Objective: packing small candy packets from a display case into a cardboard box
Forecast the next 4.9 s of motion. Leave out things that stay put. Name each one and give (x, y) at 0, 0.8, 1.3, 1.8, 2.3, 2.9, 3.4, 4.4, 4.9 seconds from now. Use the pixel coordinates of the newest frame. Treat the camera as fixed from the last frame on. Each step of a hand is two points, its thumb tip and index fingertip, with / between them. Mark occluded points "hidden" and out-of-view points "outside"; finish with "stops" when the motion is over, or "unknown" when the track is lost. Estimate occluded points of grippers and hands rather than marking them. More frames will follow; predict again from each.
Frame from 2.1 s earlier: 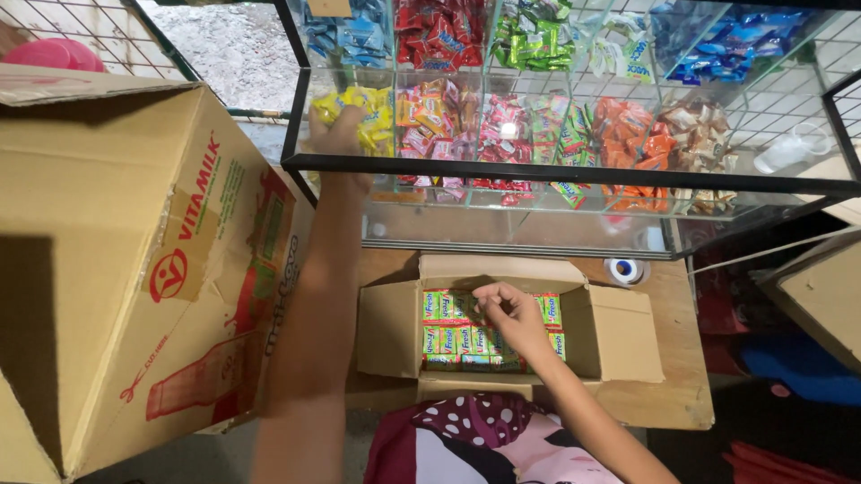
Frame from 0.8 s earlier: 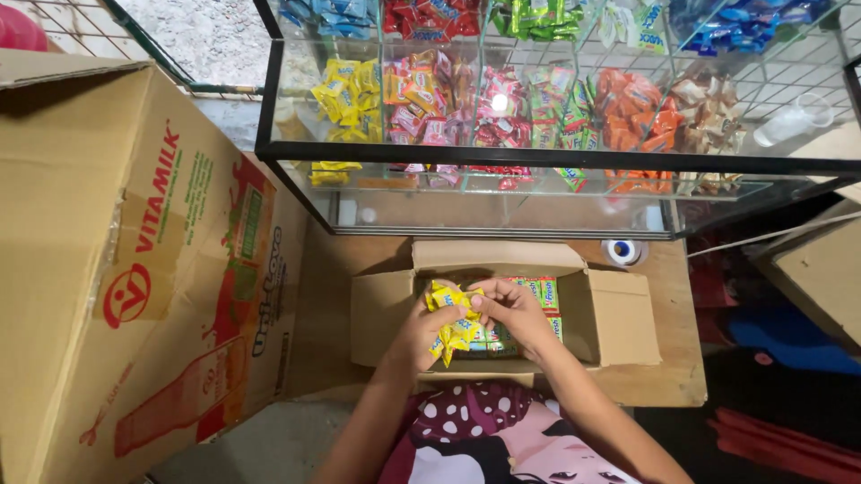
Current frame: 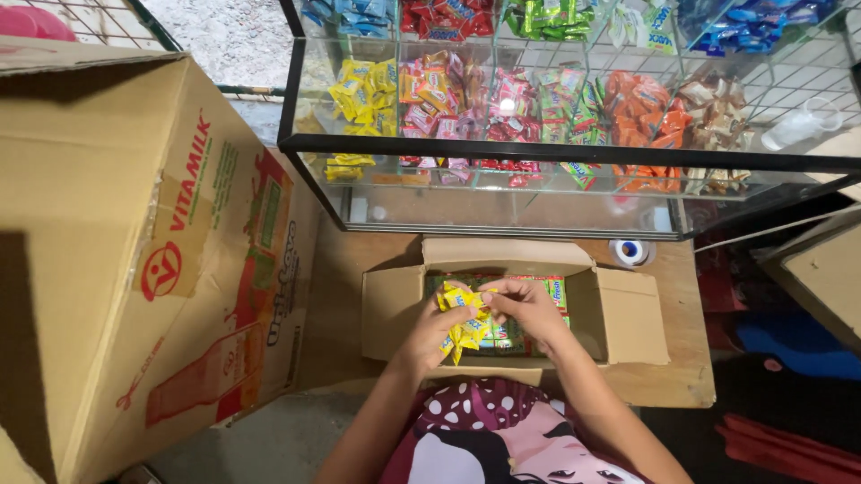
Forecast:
bunch of yellow candy packets: (463, 317) (458, 319) (422, 323) (394, 336) (402, 344) (414, 344) (439, 332) (392, 345) (395, 347)
yellow candy packet: hidden (488, 296) (486, 275) (442, 282) (430, 288) (427, 286) (418, 277) stops
left hand: (472, 309)/(467, 294) (468, 313)/(462, 294) (431, 314)/(426, 292) (401, 327)/(392, 308) (408, 338)/(399, 317) (420, 336)/(414, 315) (450, 320)/(449, 303) (398, 328)/(403, 323) (400, 331)/(403, 323)
right hand: (488, 299)/(480, 292) (490, 303)/(485, 291) (500, 282)/(499, 272) (454, 291)/(451, 282) (436, 298)/(435, 293) (433, 289)/(435, 295) (461, 290)/(455, 290) (438, 294)/(438, 293) (421, 300)/(424, 300)

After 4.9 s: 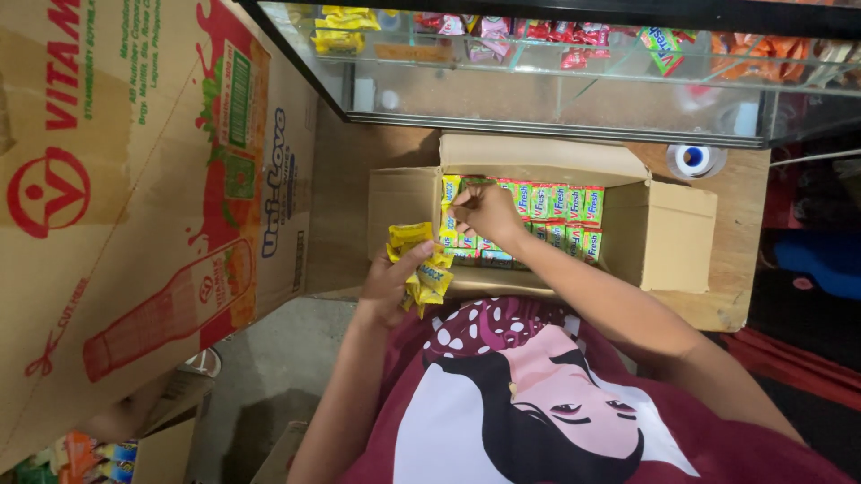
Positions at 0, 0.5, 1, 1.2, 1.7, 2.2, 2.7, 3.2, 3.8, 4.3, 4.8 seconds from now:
bunch of yellow candy packets: (421, 265) (456, 261) (448, 266) (443, 263) (446, 267) (450, 240) (450, 239) (454, 246) (459, 250) (454, 248) (455, 244)
yellow candy packet: hidden (453, 222) (481, 198) (477, 210) (467, 191) (467, 184) stops
yellow candy packet: hidden hidden hidden hidden hidden hidden hidden hidden (486, 253) (491, 246) (487, 236)
left hand: (427, 247)/(430, 238) (469, 243)/(471, 230) (456, 239)/(454, 233) (451, 237)/(450, 233) (449, 250)/(452, 236) (454, 222)/(453, 208) (455, 224)/(452, 211) (464, 235)/(457, 223) (472, 243)/(467, 233) (475, 241)/(467, 228) (474, 231)/(464, 224)
right hand: (450, 210)/(454, 209) (464, 217)/(457, 212) (499, 197)/(489, 191) (482, 200)/(482, 192) (472, 196)/(476, 189) (483, 196)/(476, 201) (474, 242)/(468, 220) (477, 250)/(470, 237) (483, 253)/(478, 250) (492, 238)/(488, 236) (490, 233)/(486, 227)

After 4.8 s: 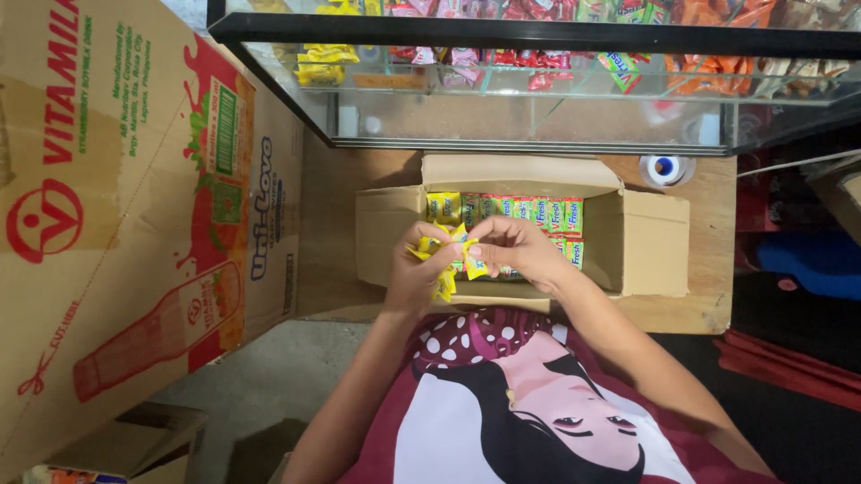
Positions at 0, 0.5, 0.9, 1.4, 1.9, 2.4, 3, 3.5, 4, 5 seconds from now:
bunch of yellow candy packets: (440, 263) (423, 254) (412, 252) (413, 258) (441, 263) (450, 274) (455, 277) (458, 271) (462, 274) (417, 282)
yellow candy packet: (470, 254) (486, 219) (456, 228) (448, 234) stops
yellow candy packet: hidden (480, 260) (480, 260) (480, 260) (481, 254) (503, 234) (485, 241) (487, 245) (487, 243) (463, 209)
left hand: (458, 250)/(447, 244) (438, 239)/(427, 235) (415, 240)/(404, 232) (416, 246)/(406, 237) (446, 253)/(444, 245) (448, 261)/(467, 244) (475, 249)/(480, 248) (468, 238)/(473, 242) (480, 242)/(484, 245) (426, 250)/(428, 240)
right hand: (473, 251)/(470, 246) (492, 220)/(491, 217) (464, 226)/(465, 223) (452, 229)/(460, 235) (476, 270)/(488, 247) (510, 229)/(502, 221) (498, 247)/(495, 237) (500, 242)/(501, 238) (495, 247)/(489, 232) (470, 214)/(469, 208)

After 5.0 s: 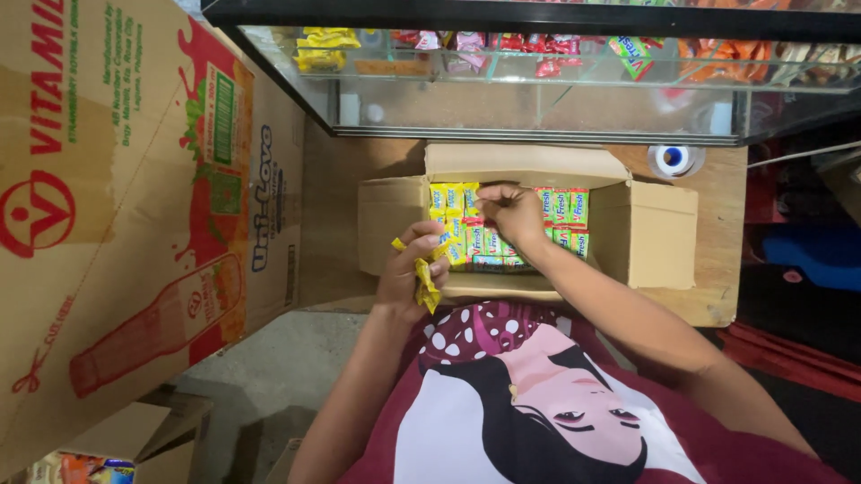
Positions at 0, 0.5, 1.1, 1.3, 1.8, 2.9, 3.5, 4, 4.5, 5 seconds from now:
bunch of yellow candy packets: (422, 273) (422, 272) (422, 271) (423, 270) (433, 272) (470, 252) (453, 251) (461, 250) (466, 249) (459, 254)
yellow candy packet: (455, 250) (455, 250) (452, 246) (470, 229) (474, 223) hidden hidden hidden hidden hidden
yellow candy packet: hidden hidden hidden hidden hidden (493, 224) (493, 200) (490, 200) (492, 196) (494, 191)
yellow candy packet: hidden hidden hidden hidden hidden hidden hidden hidden (501, 202) (490, 218)
left hand: (432, 240)/(434, 231) (431, 239)/(432, 230) (430, 238)/(430, 231) (430, 238)/(430, 231) (445, 241)/(446, 230) (489, 226)/(491, 228) (452, 231)/(468, 207) (469, 231)/(469, 208) (479, 221)/(480, 208) (469, 225)/(470, 213)
right hand: (478, 204)/(477, 197) (471, 216)/(474, 213) (462, 252)/(463, 249) (478, 233)/(479, 233) (475, 233)/(482, 236) (510, 230)/(507, 224) (499, 205)/(501, 201) (500, 200)/(499, 199) (512, 205)/(506, 199) (499, 225)/(502, 212)

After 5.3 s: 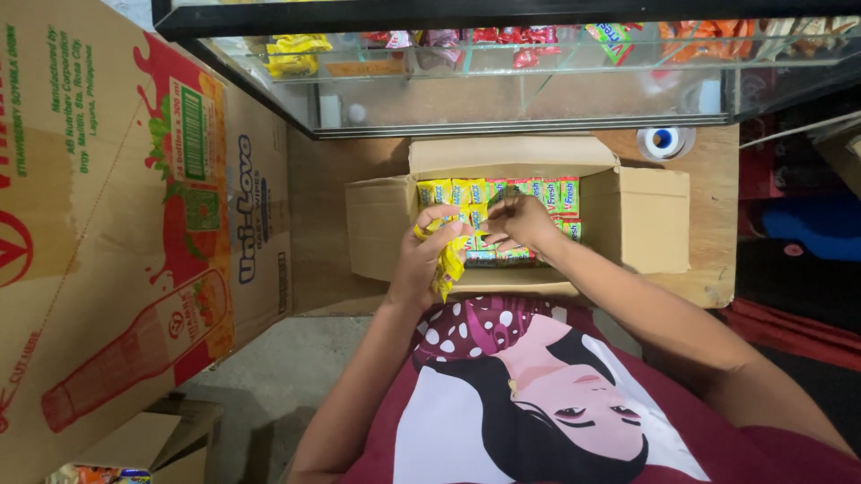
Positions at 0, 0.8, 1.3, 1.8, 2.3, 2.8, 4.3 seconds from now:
bunch of yellow candy packets: (448, 255) (450, 255) (467, 243) (475, 247) (472, 242) (466, 243) (479, 241)
left hand: (455, 226)/(455, 213) (457, 227)/(457, 210) (473, 207)/(477, 211) (492, 213)/(496, 208) (480, 205)/(487, 206) (467, 200)/(472, 208) (491, 203)/(501, 210)
right hand: (485, 225)/(488, 219) (488, 199)/(489, 199) (490, 198)/(484, 202) (519, 196)/(514, 179) (507, 218)/(501, 207) (506, 197)/(508, 191) (531, 205)/(524, 194)

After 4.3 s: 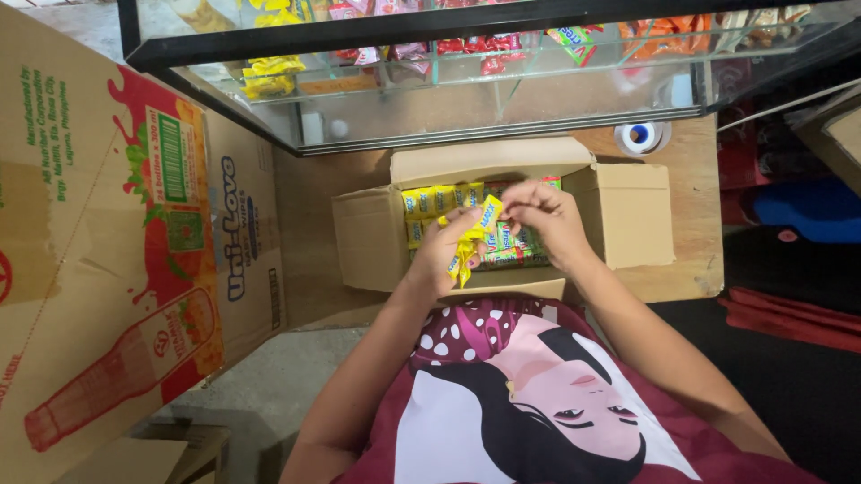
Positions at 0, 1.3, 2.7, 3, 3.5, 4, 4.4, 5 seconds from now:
bunch of yellow candy packets: (465, 250) (452, 248) (463, 255) (461, 250) (466, 249) (470, 267) (470, 255) (454, 244)
yellow candy packet: hidden hidden hidden hidden hidden hidden (491, 201) (502, 218)
left hand: (475, 212)/(485, 218) (459, 222)/(457, 209) (481, 216)/(485, 212) (463, 209)/(466, 213) (463, 221)/(473, 214) (495, 231)/(501, 230) (483, 216)/(491, 214) (453, 214)/(456, 211)
right hand: (515, 212)/(507, 201) (484, 215)/(489, 204) (506, 215)/(501, 204) (510, 200)/(510, 192) (499, 199)/(506, 196) (497, 208)/(490, 201) (507, 202)/(502, 195) (506, 225)/(509, 207)

